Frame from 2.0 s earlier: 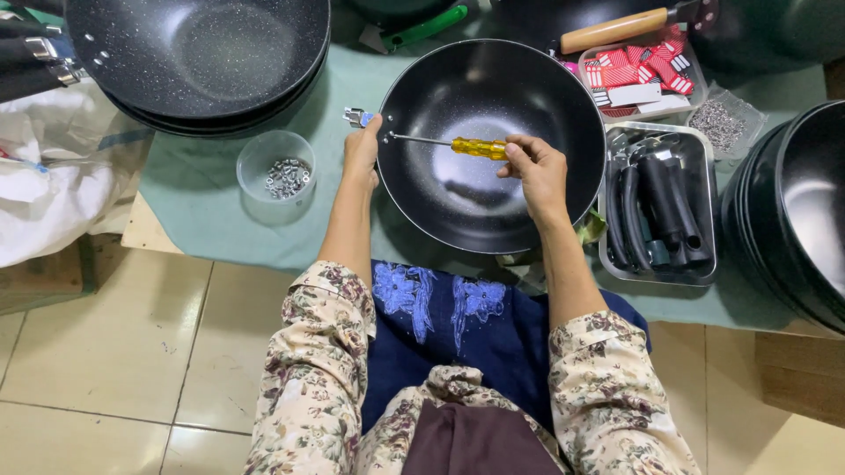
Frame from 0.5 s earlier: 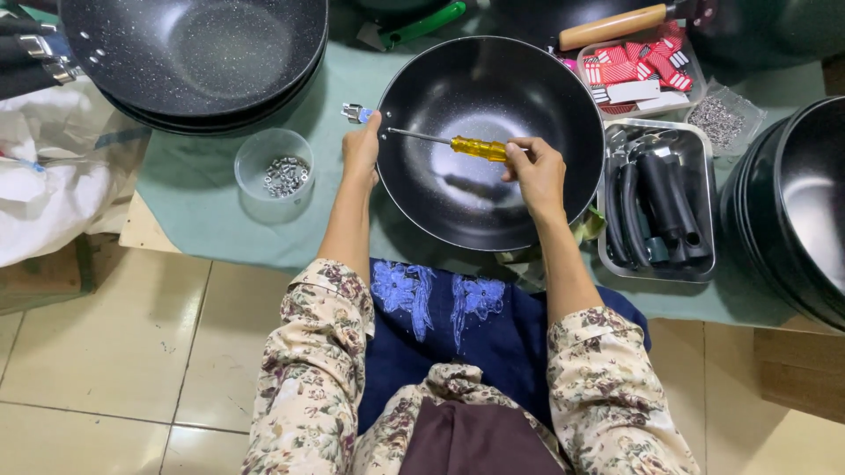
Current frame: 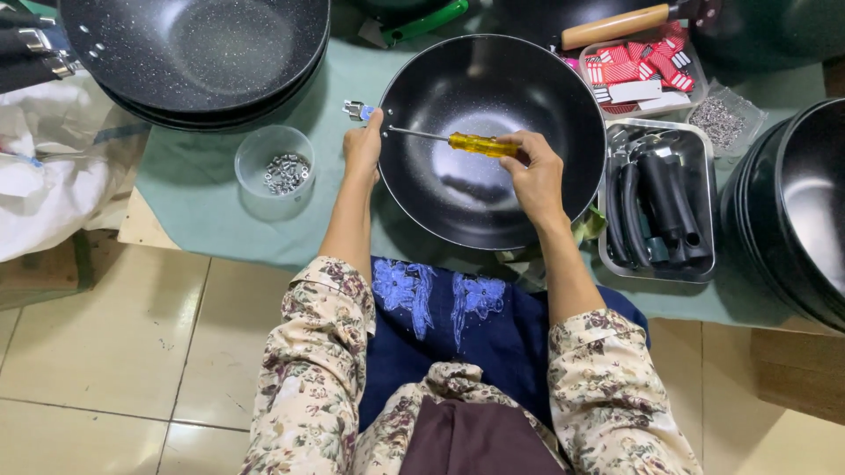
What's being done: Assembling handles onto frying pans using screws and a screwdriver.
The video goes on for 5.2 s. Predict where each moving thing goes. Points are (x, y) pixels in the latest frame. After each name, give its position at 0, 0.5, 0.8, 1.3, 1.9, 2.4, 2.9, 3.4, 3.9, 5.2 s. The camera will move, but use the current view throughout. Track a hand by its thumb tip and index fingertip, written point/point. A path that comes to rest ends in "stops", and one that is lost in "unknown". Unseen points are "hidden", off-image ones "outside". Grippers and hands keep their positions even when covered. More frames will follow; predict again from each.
right hand: (502, 160)/(500, 140) (514, 144)/(514, 132) (511, 147)/(511, 136) (508, 157)/(511, 134) (514, 154)/(510, 133) (512, 148)/(513, 133) (512, 152)/(512, 132) (508, 147)/(505, 144) (508, 141)/(506, 134) (510, 147)/(510, 125)

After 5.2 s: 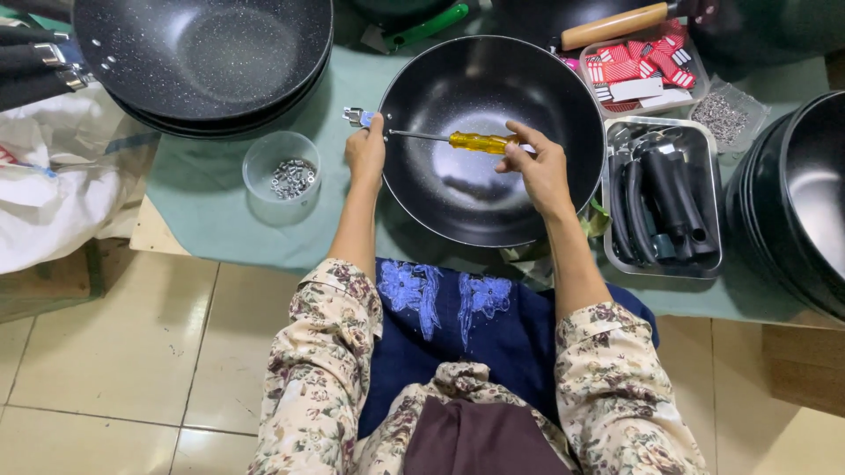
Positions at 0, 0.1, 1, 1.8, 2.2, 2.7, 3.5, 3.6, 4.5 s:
left hand: (381, 116)/(382, 136) (381, 117)/(382, 137) (382, 116)/(383, 142) (382, 116)/(381, 136) (384, 115)/(382, 136) (384, 115)/(381, 133) (376, 136)/(375, 147) stops

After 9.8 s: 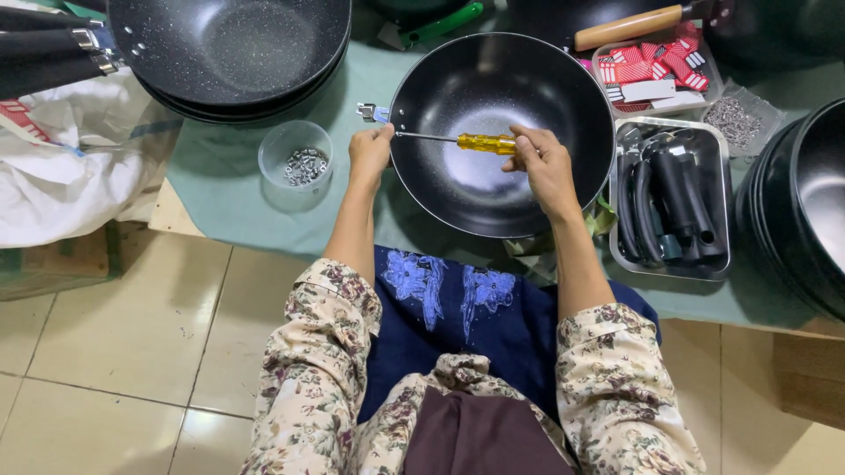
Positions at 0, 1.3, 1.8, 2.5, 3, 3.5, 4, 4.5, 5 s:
black frying pan with metal bracket: (502, 135) (495, 138) (500, 139) (497, 141) (494, 140) (495, 147) (487, 149) (479, 147) (470, 132)
yellow-handled screwdriver: (473, 141) (474, 155) (662, 137) hidden hidden (600, 216) stops
left hand: (387, 129)/(385, 135) (436, 146)/(437, 131) (572, 202)/(586, 184) (602, 218)/(610, 198) (567, 232)/(567, 221) (478, 274)/(486, 271) (514, 226)/(519, 205) (482, 249)/(492, 236) (415, 228)/(426, 195)
right hand: (522, 138)/(511, 126) (502, 166)/(501, 151) (673, 174)/(679, 160) (597, 204)/(597, 189) (579, 220)/(577, 223) (613, 168)/(614, 156) (589, 193)/(588, 181) (608, 174)/(605, 166) (549, 183)/(551, 171)

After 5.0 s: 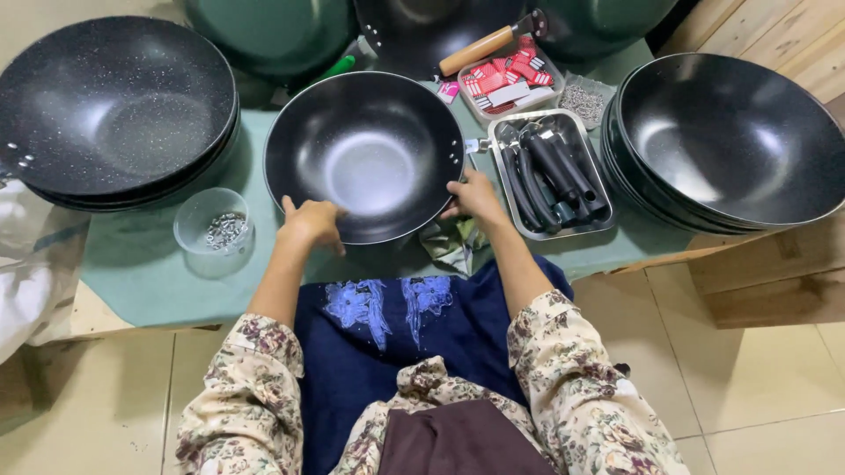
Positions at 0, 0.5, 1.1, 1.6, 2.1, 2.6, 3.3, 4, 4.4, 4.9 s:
black frying pan with metal bracket: (364, 157) (353, 146) (355, 142) (352, 146) stops
black tubular handle grip: (552, 168) (552, 168) (555, 162) (562, 127) (534, 140) (525, 148) (537, 150) (525, 148) (525, 148) (514, 150)
left hand: (340, 254)/(344, 222) (370, 227)/(383, 209) (470, 198)/(464, 182) (472, 159)/(475, 164) (464, 157)/(474, 164) stops
right hand: (449, 184)/(449, 174) (430, 192)/(439, 169) (549, 169)/(557, 145) (547, 143)/(598, 103) (528, 134)/(587, 127) (535, 139)/(575, 143) (560, 143)/(558, 150) (535, 132)/(562, 145) (557, 139)/(566, 136) (543, 137)/(555, 143)

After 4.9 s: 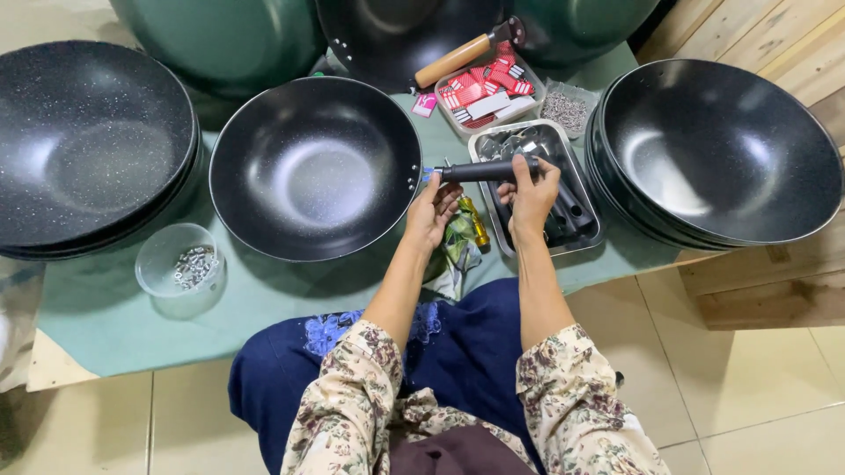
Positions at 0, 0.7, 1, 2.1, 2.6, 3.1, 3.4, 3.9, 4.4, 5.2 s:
black tubular handle grip: (488, 172) (480, 174) (477, 173) (474, 174) (474, 174) (473, 172) stops
dark green end cap with long bolt: (557, 227) (557, 227) (557, 227) hidden (557, 212) (591, 217) (593, 209) (533, 160) (521, 150) (515, 157)
left hand: (437, 173)/(445, 179) (463, 171)/(469, 180) (462, 170)/(466, 180) (460, 171)/(466, 180) (459, 170)/(464, 182) (459, 169)/(464, 181) (458, 168)/(463, 181) (456, 167)/(462, 181) (455, 163)/(463, 178) (475, 161)/(483, 176)
right hand: (519, 155)/(532, 160) (516, 158)/(515, 169) (558, 215)/(557, 207) (519, 213)/(532, 211) (568, 232)/(567, 219) (605, 233)/(602, 218) (604, 222)/(599, 208) (547, 164)/(543, 154) (519, 169)/(537, 146) (519, 152)/(524, 169)

